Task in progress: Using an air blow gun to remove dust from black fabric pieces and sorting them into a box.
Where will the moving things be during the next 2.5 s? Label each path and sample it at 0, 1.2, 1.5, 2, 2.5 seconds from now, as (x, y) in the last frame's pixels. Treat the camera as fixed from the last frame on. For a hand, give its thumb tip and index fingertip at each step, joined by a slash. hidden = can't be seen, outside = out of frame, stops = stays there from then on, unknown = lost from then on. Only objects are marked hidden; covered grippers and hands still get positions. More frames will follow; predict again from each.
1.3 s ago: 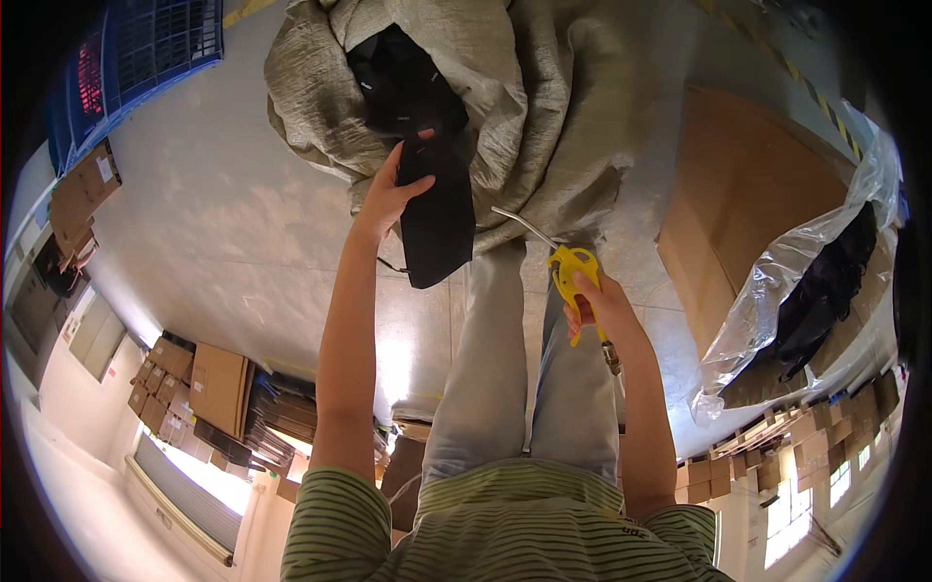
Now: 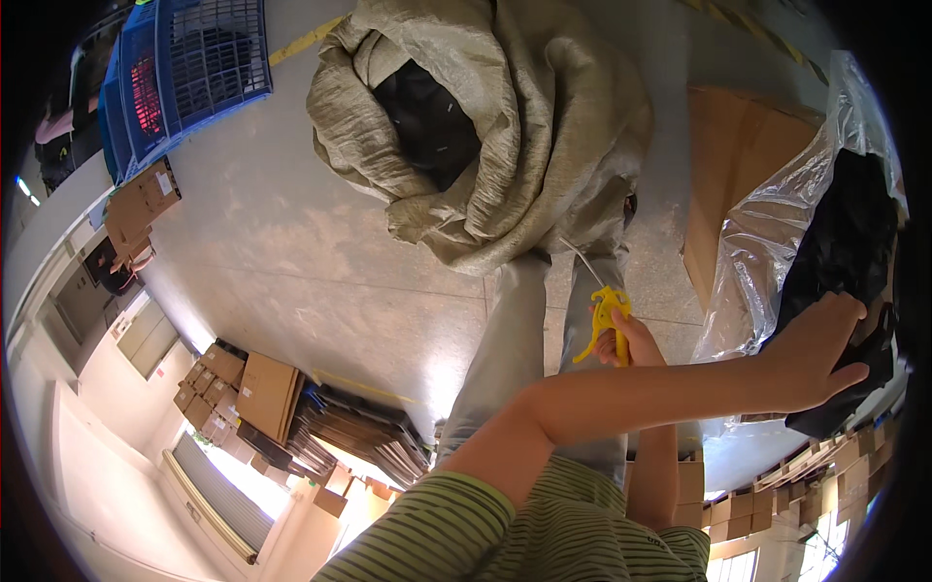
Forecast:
yellow air blow gun: (609, 316) (579, 258) (563, 281) (599, 276) (601, 284)
black fabric piece: hidden (435, 159) (423, 187) (454, 228) (416, 223)
left hand: (856, 356)/(856, 297) (446, 164)/(426, 151) (410, 181)/(398, 169) (416, 183)/(435, 178) (461, 215)/(451, 204)
right hand: (621, 310)/(599, 316) (577, 261)/(567, 279) (576, 263)/(571, 278) (588, 283)/(585, 298) (598, 283)/(592, 304)

